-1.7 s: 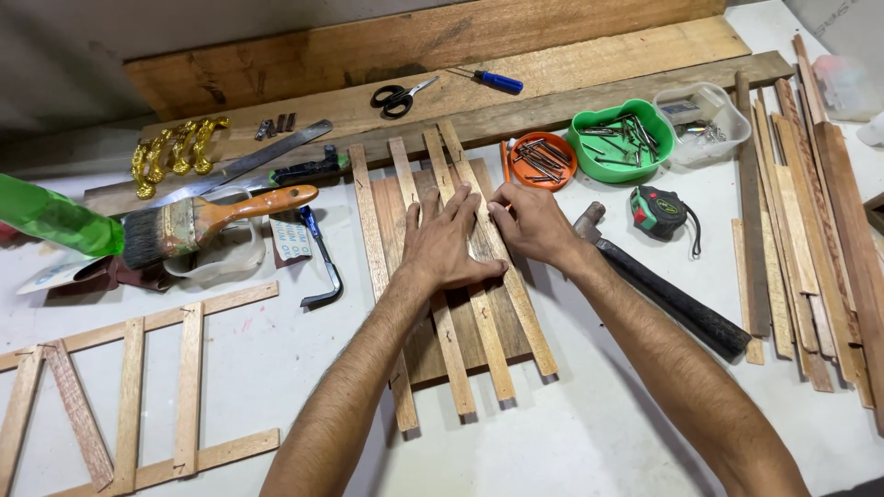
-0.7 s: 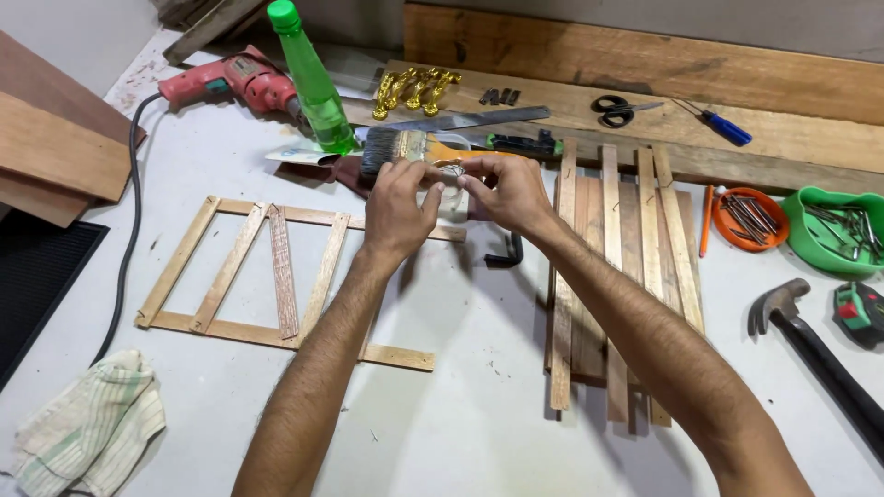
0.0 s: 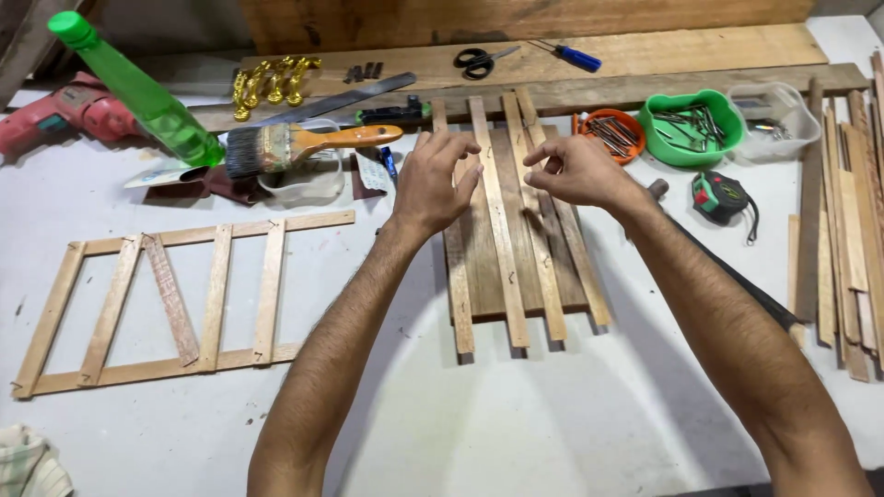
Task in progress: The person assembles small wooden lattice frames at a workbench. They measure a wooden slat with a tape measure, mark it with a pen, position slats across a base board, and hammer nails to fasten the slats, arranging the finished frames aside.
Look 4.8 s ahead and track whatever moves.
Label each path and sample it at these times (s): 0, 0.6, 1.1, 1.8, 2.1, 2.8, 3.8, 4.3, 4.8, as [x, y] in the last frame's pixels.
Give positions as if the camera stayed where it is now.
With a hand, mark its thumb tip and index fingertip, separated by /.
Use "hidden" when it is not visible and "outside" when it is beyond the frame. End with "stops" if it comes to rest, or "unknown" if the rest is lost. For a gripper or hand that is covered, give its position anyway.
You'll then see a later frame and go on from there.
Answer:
green and black tape measure: [718, 196] [718, 196] [718, 196] [718, 196] [713, 195] [713, 188] [653, 182] [632, 184] [626, 185]
left hand: [476, 167]/[471, 155] [545, 235]/[534, 179] [536, 225]/[532, 174] [602, 189]/[593, 165] [675, 197]/[680, 172] [694, 188]/[697, 155] [541, 203]/[525, 201] [539, 206]/[529, 203] [536, 208]/[536, 201]
right hand: [527, 176]/[528, 162] [555, 229]/[564, 207] [543, 228]/[564, 207] [623, 190]/[638, 174] [687, 214]/[719, 180] [694, 218]/[710, 174] [629, 198]/[618, 187] [612, 197]/[602, 189] [606, 198]/[598, 189]

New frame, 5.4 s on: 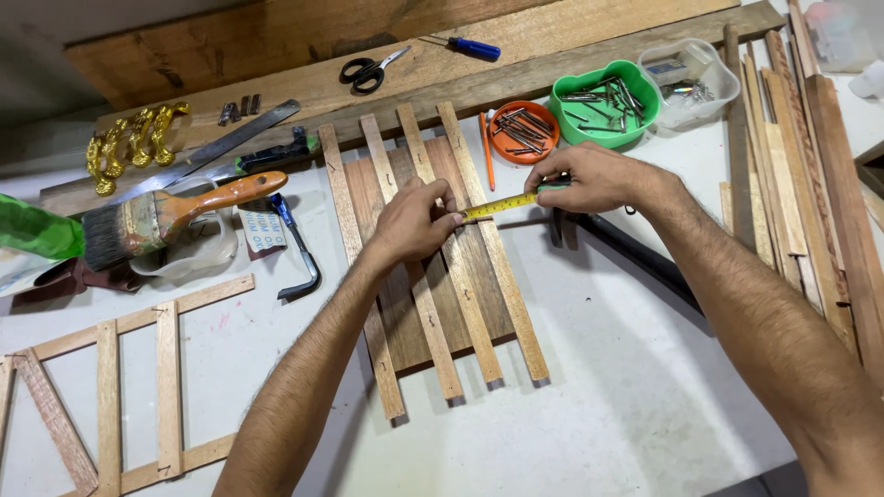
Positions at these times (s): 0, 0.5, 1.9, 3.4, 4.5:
green and black tape measure: [558, 184] [636, 190] [677, 225] stops
black-handled claw hammer: [631, 251] [631, 251] [631, 251] [556, 172] [536, 169]
wooden board with four slats: [427, 255] [427, 255] [428, 272] [434, 297] [434, 297]
left hand: [463, 222]/[450, 214] [612, 191]/[603, 178] [378, 267]/[339, 256] [491, 274]/[482, 229] [492, 276]/[484, 227]
right hand: [538, 203]/[530, 192] [615, 218]/[640, 181] [472, 233]/[491, 220] [502, 165]/[502, 135] [492, 170]/[498, 149]

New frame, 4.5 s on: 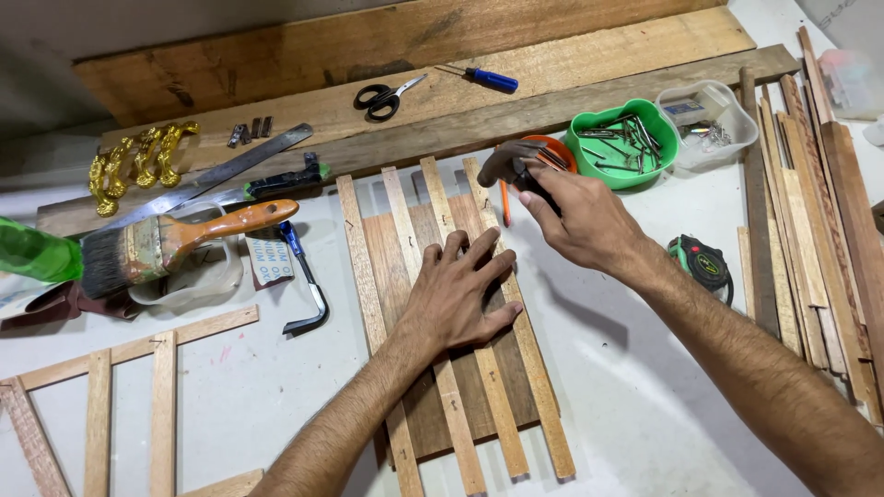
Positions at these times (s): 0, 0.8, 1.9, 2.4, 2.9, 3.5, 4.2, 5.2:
black-handled claw hammer: [573, 204] [589, 242] [623, 299] [623, 299] [623, 299] [640, 295] [618, 267] [263, 286]
left hand: [517, 312]/[508, 258] [516, 310]/[508, 259] [385, 365]/[345, 275] [390, 366]/[351, 275] [391, 365]/[355, 271] [552, 276]/[555, 221] [468, 270]/[462, 215] [394, 342]/[368, 264]
right hand: [524, 201]/[529, 179] [562, 236]/[562, 201] [366, 300]/[374, 257] [367, 295]/[373, 256] [367, 294]/[373, 248] [582, 262]/[592, 226] [552, 218]/[564, 197] [362, 218]/[351, 169]

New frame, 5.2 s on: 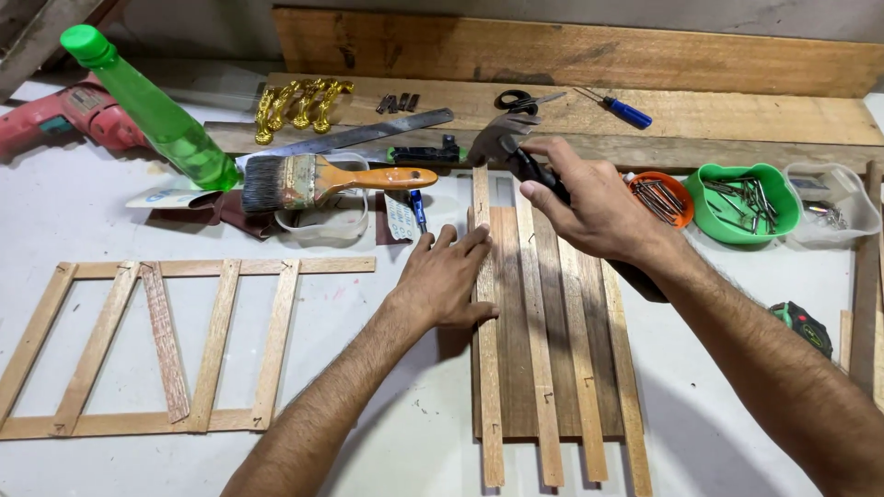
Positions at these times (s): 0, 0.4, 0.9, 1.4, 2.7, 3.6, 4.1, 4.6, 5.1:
black-handled claw hammer: [566, 197] [549, 214] [589, 240] [784, 340] outside outside [844, 418] outside [661, 439]
wooden board with four slats: [552, 320] [552, 320] [552, 320] [552, 320] [546, 272] [546, 258] stops
left hand: [490, 317]/[481, 243] [491, 317]/[482, 241] [494, 318]/[486, 240] [498, 311]/[487, 247] [489, 275]/[467, 256] [507, 277]/[494, 258] [496, 322]/[492, 312] [496, 389]/[489, 344] [496, 391]/[478, 351]
right hand: [524, 193]/[524, 150] [515, 209]/[517, 180] [530, 218]/[530, 189] [688, 283]/[700, 259] [603, 285]/[619, 275] [630, 292]/[643, 282] [706, 317]/[723, 302] [594, 349]/[587, 328] [561, 372]/[550, 350]

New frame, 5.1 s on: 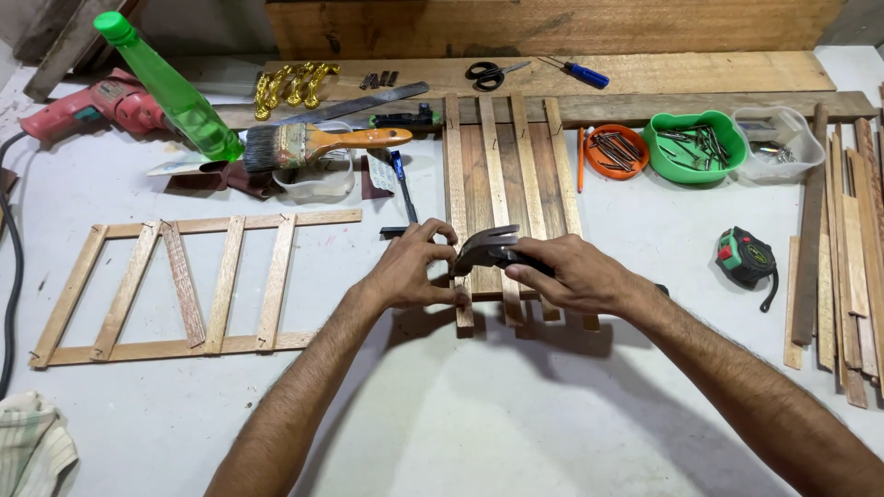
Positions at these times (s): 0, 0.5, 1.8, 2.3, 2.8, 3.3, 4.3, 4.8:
black-handled claw hammer: [552, 266] [560, 275] [686, 270] [700, 292] stops
folded sandpaper with printed white backing: [380, 174] [380, 174] [380, 174] [380, 174] [380, 174] [379, 174] [433, 154] [523, 189]
left hand: [465, 308]/[450, 279] [463, 307]/[453, 276] [564, 253]/[557, 234] [493, 211]/[493, 206] [378, 207]/[363, 201] [358, 187]/[354, 206] [421, 172]/[417, 167] [514, 200]/[521, 193]
right hand: [511, 275]/[506, 264] [514, 272]/[508, 264] [674, 249]/[690, 230] [544, 230]/[551, 215] [400, 220]/[398, 185] [400, 213]/[402, 176] [467, 159]/[464, 159] [547, 194]/[532, 184]

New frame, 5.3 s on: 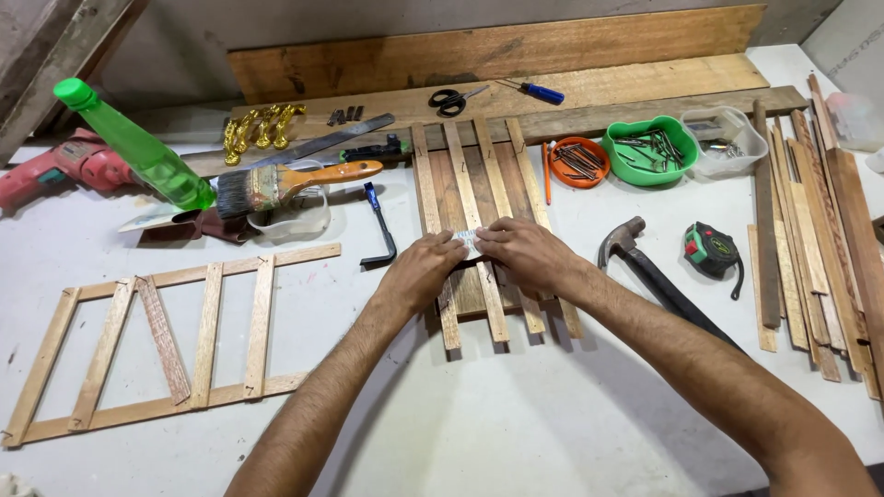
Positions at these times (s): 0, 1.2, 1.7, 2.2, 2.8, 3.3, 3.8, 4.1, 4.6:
folded sandpaper with printed white backing: [467, 244] [460, 210] [463, 238] [454, 206] [454, 199] [465, 246] [458, 205] [454, 196] [455, 197]
left hand: [445, 258]/[464, 247] [446, 226]/[446, 223] [446, 256]/[450, 251] [435, 215]/[446, 208] [432, 212]/[445, 209] [445, 273]/[451, 271] [430, 221]/[448, 216] [436, 203]/[440, 203] [442, 217]/[444, 220]
right hand: [496, 252]/[475, 240] [487, 220]/[468, 216] [500, 247]/[472, 239] [486, 207]/[465, 198] [477, 203]/[468, 198] [493, 252]/[489, 256] [490, 211]/[468, 204] [472, 195]/[464, 188] [477, 206]/[471, 200]

